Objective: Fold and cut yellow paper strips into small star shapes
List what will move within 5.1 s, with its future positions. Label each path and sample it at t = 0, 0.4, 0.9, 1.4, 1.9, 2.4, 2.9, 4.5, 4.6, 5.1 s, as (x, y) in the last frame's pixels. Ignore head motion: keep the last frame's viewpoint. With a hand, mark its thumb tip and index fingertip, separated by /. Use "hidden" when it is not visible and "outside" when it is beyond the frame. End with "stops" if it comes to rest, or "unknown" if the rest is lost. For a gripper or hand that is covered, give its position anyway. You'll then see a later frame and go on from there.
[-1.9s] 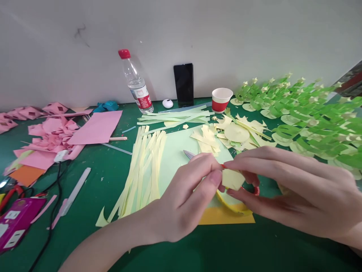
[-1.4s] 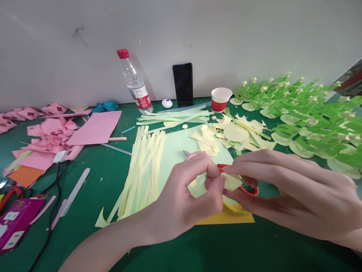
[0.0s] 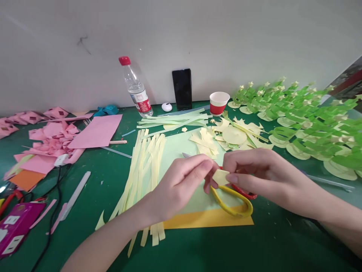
folded yellow paper pentagon: (221, 178) (215, 177) (196, 181) stops
long yellow paper strip: hidden hidden (155, 165) (155, 165) (154, 164) (161, 150) (211, 169) (211, 159) (204, 164) (210, 166)
left hand: (218, 165)/(219, 188) (214, 168)/(204, 189) (157, 143)/(155, 144) (157, 147)/(156, 144) (158, 144)/(157, 143) (168, 135)/(167, 137) (216, 174)/(214, 176) (144, 137)/(146, 135) (158, 144)/(159, 143) (202, 162)/(215, 164)
right hand: (224, 177)/(241, 194) (217, 172)/(217, 184) (207, 183)/(213, 199) (211, 189)/(220, 204) (212, 189)/(218, 203) (208, 167)/(202, 171) (215, 158)/(213, 149) unknown

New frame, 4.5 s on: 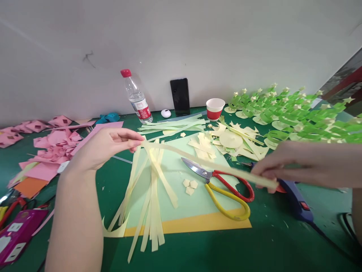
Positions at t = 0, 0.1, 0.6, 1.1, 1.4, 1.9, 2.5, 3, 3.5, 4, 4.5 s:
long yellow paper strip: (206, 163) (201, 168) (206, 170) (208, 164) (208, 164) (214, 167) (203, 169) (203, 169) (209, 171) (218, 170) (209, 173)
left hand: (144, 143)/(146, 142) (157, 149)/(158, 148) (197, 166)/(209, 168) (192, 163)/(204, 166) (190, 162)/(200, 164) (208, 168)/(219, 167) (213, 173)/(207, 174) (214, 173)/(207, 188) (212, 175)/(210, 194) (215, 174)/(218, 186) (213, 176)/(216, 176)

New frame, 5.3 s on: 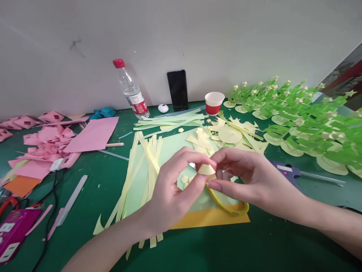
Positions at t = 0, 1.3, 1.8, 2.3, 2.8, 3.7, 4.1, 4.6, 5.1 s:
long yellow paper strip: (206, 170) (222, 171) (225, 181) (222, 182) (218, 176) (216, 180) (222, 176) (220, 179) (217, 182)
left hand: (206, 170)/(218, 173) (208, 171)/(213, 169) (229, 196)/(231, 178) (227, 194)/(204, 193) (218, 199)/(227, 161) (224, 187)/(233, 184) (217, 178)/(223, 171) (219, 176)/(225, 176) (218, 177)/(220, 178)
right hand: (200, 187)/(209, 182) (218, 176)/(227, 192) (215, 182)/(232, 201) (208, 180)/(233, 200) (220, 172)/(233, 189) (217, 181)/(232, 195) (228, 173)/(244, 192) (221, 180)/(225, 196) (224, 177)/(224, 194)

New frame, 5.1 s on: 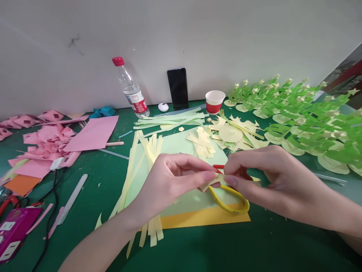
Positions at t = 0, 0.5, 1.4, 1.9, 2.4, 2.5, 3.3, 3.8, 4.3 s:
long yellow paper strip: (218, 181) (222, 183) (220, 179) (223, 185) (222, 192) (223, 189) (219, 193) (219, 189) (218, 178)
left hand: (218, 176)/(221, 177) (218, 178)/(223, 176) (229, 202)/(225, 173) (220, 188)/(225, 213) (221, 193)/(215, 225) (219, 188)/(213, 221) (210, 180)/(199, 208) (209, 177)/(195, 202) (220, 185)/(221, 199)
right hand: (224, 176)/(225, 193) (217, 175)/(224, 194) (222, 176)/(231, 191) (221, 180)/(233, 196) (218, 186)/(230, 207) (216, 180)/(227, 201) (208, 189)/(241, 211) (211, 187)/(241, 214) (210, 179)/(241, 204)

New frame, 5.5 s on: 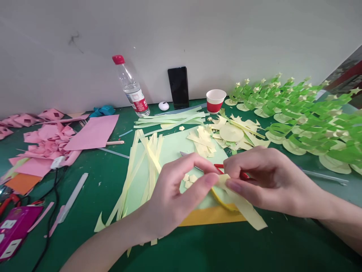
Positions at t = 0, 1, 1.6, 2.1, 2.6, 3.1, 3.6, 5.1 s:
long yellow paper strip: (224, 182) (222, 189) (222, 186) (224, 195) (220, 204) (221, 199) (217, 197) (213, 175)
left hand: (217, 174)/(223, 190) (221, 182)/(220, 187) (222, 183)/(225, 190) (221, 187)/(217, 203) (218, 194)/(207, 211) (216, 186)/(205, 202) (217, 185)/(206, 201) (219, 175)/(212, 193)
right hand: (218, 185)/(244, 204) (233, 184)/(244, 200) (225, 182)/(235, 200) (231, 190)/(241, 205) (224, 202)/(233, 212) (219, 197)/(236, 205) (220, 193)/(235, 199) (216, 172)/(224, 180)

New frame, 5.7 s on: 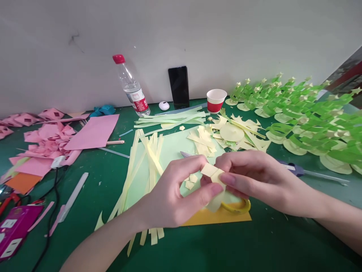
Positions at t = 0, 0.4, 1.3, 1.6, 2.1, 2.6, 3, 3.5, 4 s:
long yellow paper strip: (215, 175) (217, 181) (204, 164) (199, 165) (209, 161) (212, 165) (213, 167) (213, 167) (217, 173)
left hand: (222, 183)/(209, 194) (221, 185)/(212, 200) (215, 166)/(205, 173) (218, 160)/(202, 175) (213, 160)/(202, 175) (217, 165)/(204, 180) (218, 165)/(207, 180) (214, 164)/(212, 183) (217, 168)/(213, 187)
right hand: (212, 177)/(233, 195) (215, 182)/(231, 199) (216, 169)/(224, 188) (209, 183)/(216, 192) (205, 174)/(213, 189) (205, 178)/(223, 195) (209, 179)/(233, 203) (210, 189)/(227, 203) (208, 188)/(221, 210)

